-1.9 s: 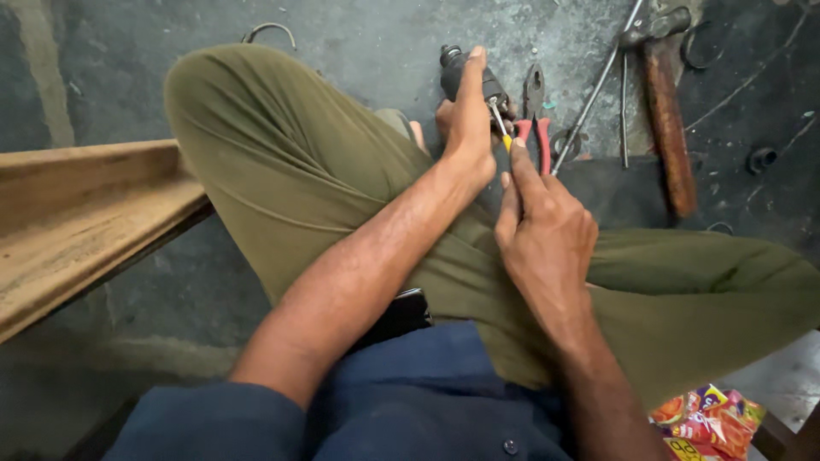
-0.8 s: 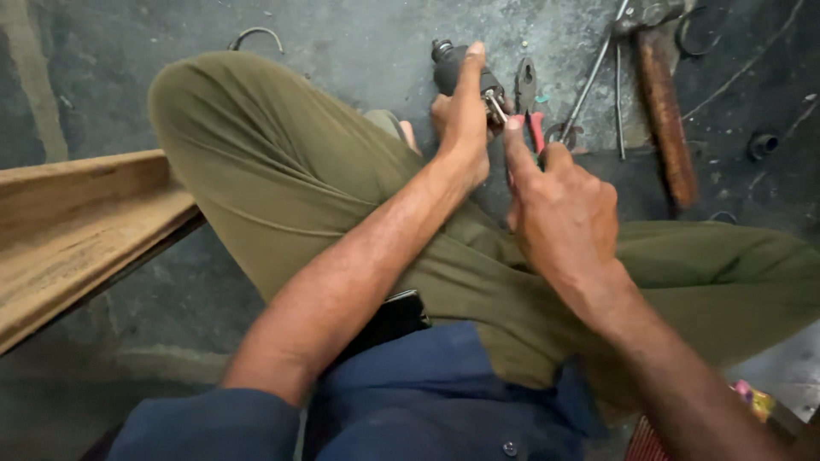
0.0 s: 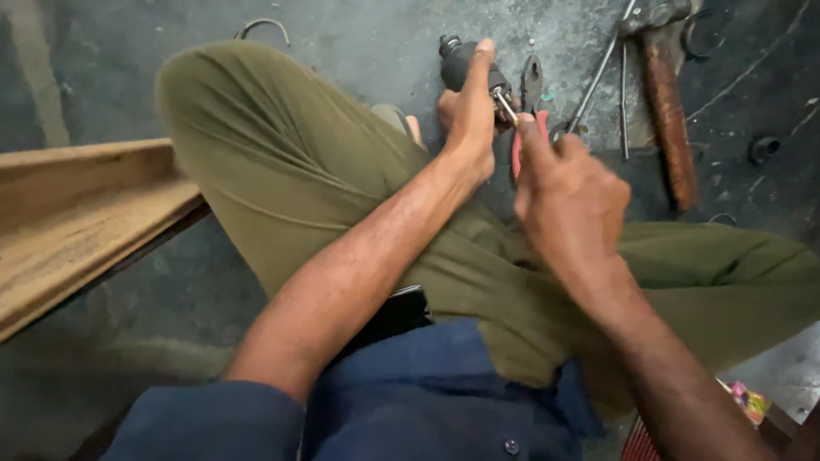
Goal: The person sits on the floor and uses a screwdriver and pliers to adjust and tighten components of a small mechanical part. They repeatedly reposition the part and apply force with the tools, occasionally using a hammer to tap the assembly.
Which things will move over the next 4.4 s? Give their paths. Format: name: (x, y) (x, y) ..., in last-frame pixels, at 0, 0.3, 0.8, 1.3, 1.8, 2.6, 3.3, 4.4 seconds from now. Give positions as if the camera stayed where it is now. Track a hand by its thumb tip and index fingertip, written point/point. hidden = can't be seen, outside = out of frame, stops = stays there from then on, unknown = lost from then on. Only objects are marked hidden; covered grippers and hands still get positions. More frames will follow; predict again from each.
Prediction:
black cylindrical mechanical part: (478, 74) (478, 75) (478, 76) (477, 75) (477, 75) (528, 107) (490, 94) (476, 94)
yellow and green screwdriver: (523, 132) (528, 139) (528, 137) (527, 138) (533, 136) (576, 133) (538, 139) (520, 148)
left hand: (484, 47)/(492, 83) (487, 47)/(497, 90) (488, 48)/(495, 85) (489, 50)/(498, 88) (488, 50)/(492, 87) (515, 63)/(553, 118) (485, 51)/(500, 85) (471, 57)/(496, 84)
right hand: (528, 168)/(525, 121) (534, 156)/(522, 123) (527, 165)/(533, 119) (527, 158)/(520, 117) (541, 147)/(523, 124) (518, 146)/(579, 122) (518, 147)/(559, 114) (514, 189)/(519, 152)

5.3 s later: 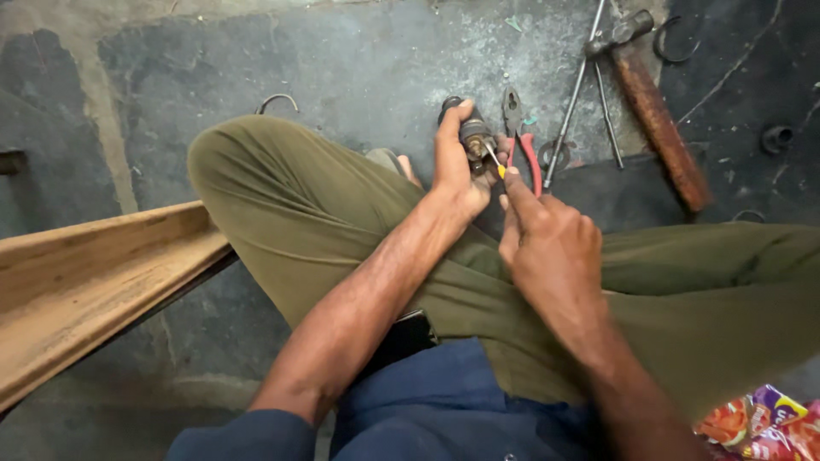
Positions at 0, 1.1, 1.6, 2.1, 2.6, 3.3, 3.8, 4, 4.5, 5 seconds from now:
black cylindrical mechanical part: (471, 132) (475, 132) (472, 133) (463, 133) (463, 131) (466, 132) (464, 134) (464, 134) (458, 133) (455, 131)
yellow and green screwdriver: (504, 175) (515, 166) (506, 174) (491, 177) (487, 176) (500, 182) (498, 173) (505, 161) (503, 172) (491, 181)
left hand: (465, 102)/(494, 132) (465, 102)/(492, 128) (463, 103)/(496, 137) (449, 103)/(471, 127) (444, 98)/(474, 126) (450, 102)/(487, 129) (448, 105)/(480, 132) (446, 105)/(483, 130) (440, 105)/(472, 127) (437, 104)/(460, 123)
right hand: (508, 207)/(507, 175) (527, 190)/(524, 168) (513, 202)/(509, 173) (492, 209)/(494, 171) (486, 204)/(494, 165) (501, 226)/(498, 171) (510, 203)/(506, 180) (521, 178)/(509, 155) (509, 186)/(503, 165) (492, 194)/(494, 167)

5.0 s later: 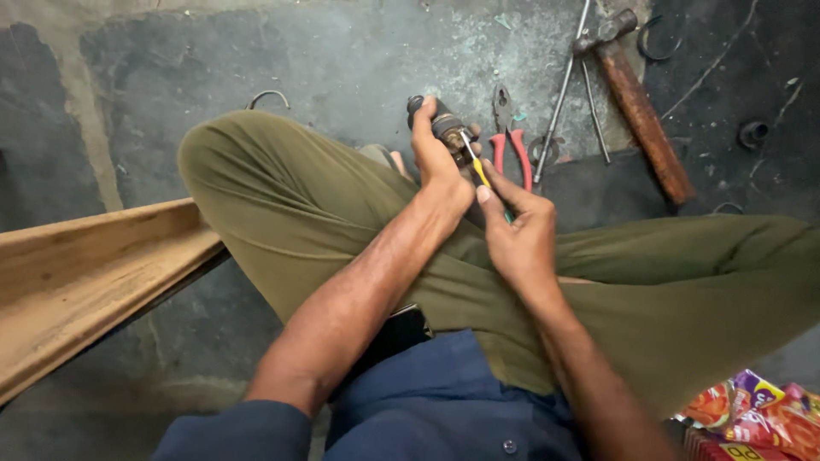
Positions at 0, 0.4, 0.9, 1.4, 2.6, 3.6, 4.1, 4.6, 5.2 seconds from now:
black cylindrical mechanical part: (446, 128) (444, 129) (451, 123) (452, 124) (452, 123) (460, 125) (462, 127) stops
yellow and green screwdriver: (483, 177) (476, 173) (512, 135) (480, 161) (502, 161) (495, 160) (505, 168) (511, 168) (491, 186)
left hand: (428, 101)/(451, 120) (423, 99)/(455, 121) (426, 94)/(464, 113) (430, 92)/(469, 114) (452, 96)/(466, 110) (450, 96)/(479, 119) (459, 103)/(482, 126) stops
right hand: (484, 190)/(486, 163) (476, 186)/(481, 155) (508, 145)/(516, 117) (484, 187)/(482, 153) (523, 189)/(494, 143) (514, 190)/(496, 159) (515, 178)/(500, 155) (525, 169)/(506, 154) (498, 194)/(496, 165)

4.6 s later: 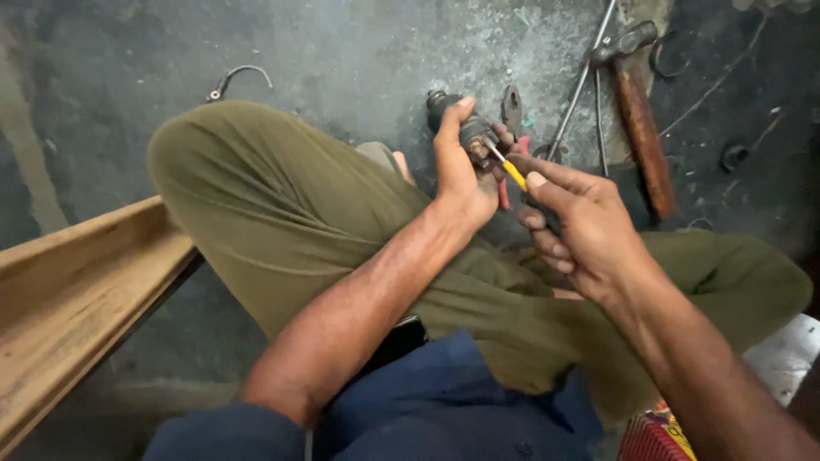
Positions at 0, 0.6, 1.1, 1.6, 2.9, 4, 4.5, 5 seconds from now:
yellow and green screwdriver: (519, 179) (496, 196) (514, 182) (510, 173) (523, 184) stops
left hand: (462, 102)/(491, 129) (462, 101)/(486, 126) (456, 106)/(484, 129) (453, 103)/(485, 132) (475, 102)/(485, 118) (479, 98)/(487, 114) (472, 100)/(487, 118) (472, 109)/(479, 118)
right hand: (536, 184)/(513, 163) (504, 206)/(501, 172) (521, 189)/(506, 162) (519, 182)/(499, 159) (525, 207)/(518, 183) (529, 202)/(511, 175) (520, 196)/(509, 163) (528, 195)/(511, 171)

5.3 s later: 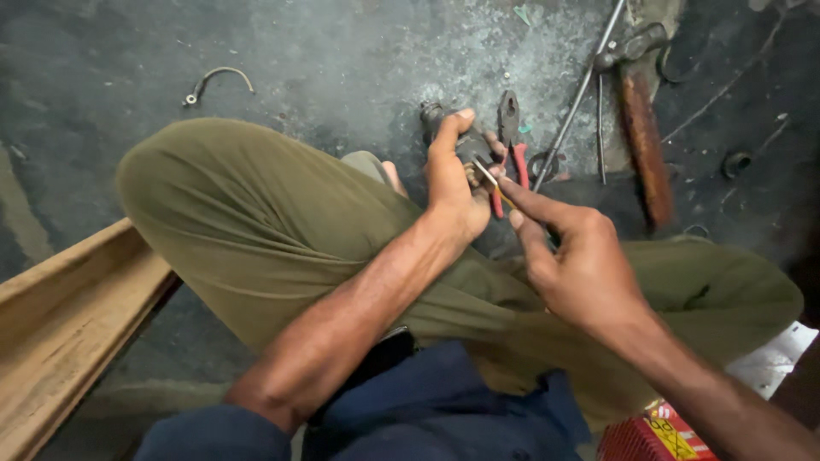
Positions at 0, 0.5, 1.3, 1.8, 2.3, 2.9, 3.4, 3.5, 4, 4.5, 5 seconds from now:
black cylindrical mechanical part: (463, 143) (460, 141) (461, 131) (460, 133) (459, 131) (460, 128) (463, 128) (461, 130) (460, 127) (461, 129) (461, 134)
yellow and green screwdriver: (509, 201) (504, 191) (512, 203) (503, 186) (514, 201) (504, 188) (511, 190) (507, 193) (509, 205) (508, 196) (512, 192)
left hand: (464, 113)/(473, 122) (463, 110)/(471, 120) (464, 98)/(477, 119) (464, 107)/(470, 117) (460, 96)/(473, 117) (463, 92)/(475, 114) (468, 99)/(479, 121) (466, 99)/(475, 118) (462, 87)/(478, 113) (460, 94)/(483, 124) (463, 102)/(473, 122)
right hand: (521, 221)/(504, 185) (521, 243)/(498, 180) (519, 213)/(508, 171) (515, 227)/(498, 177) (513, 225)/(502, 179) (511, 221)/(499, 174) (509, 200)/(496, 181) (507, 208)/(499, 177) (506, 220)/(503, 188) (526, 201)/(502, 197) (538, 223)/(517, 170)

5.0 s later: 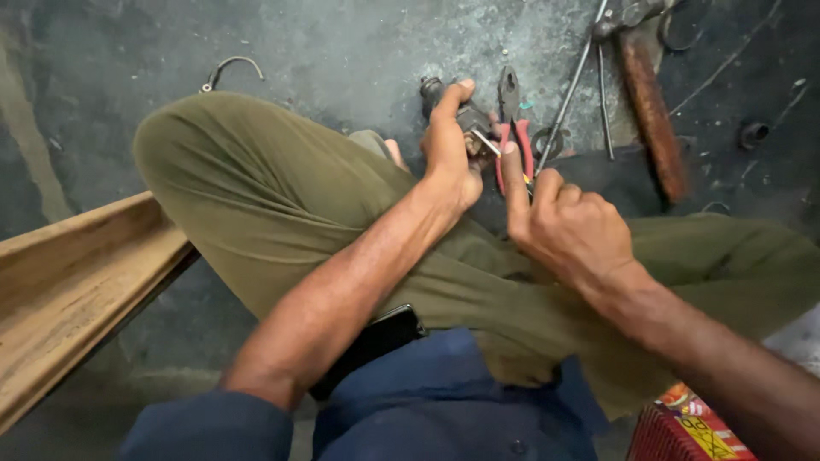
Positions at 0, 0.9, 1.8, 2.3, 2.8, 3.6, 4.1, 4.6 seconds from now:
yellow and green screwdriver: (514, 168) (507, 166) (511, 161) (509, 167) (515, 172) (507, 159) (508, 160) (501, 156)
right hand: (542, 198)/(518, 145) (508, 181)/(494, 140) (524, 173)/(505, 148) (526, 202)/(501, 149) (532, 178)/(509, 149) (519, 192)/(509, 142) (519, 175)/(503, 149) (516, 192)/(512, 146)

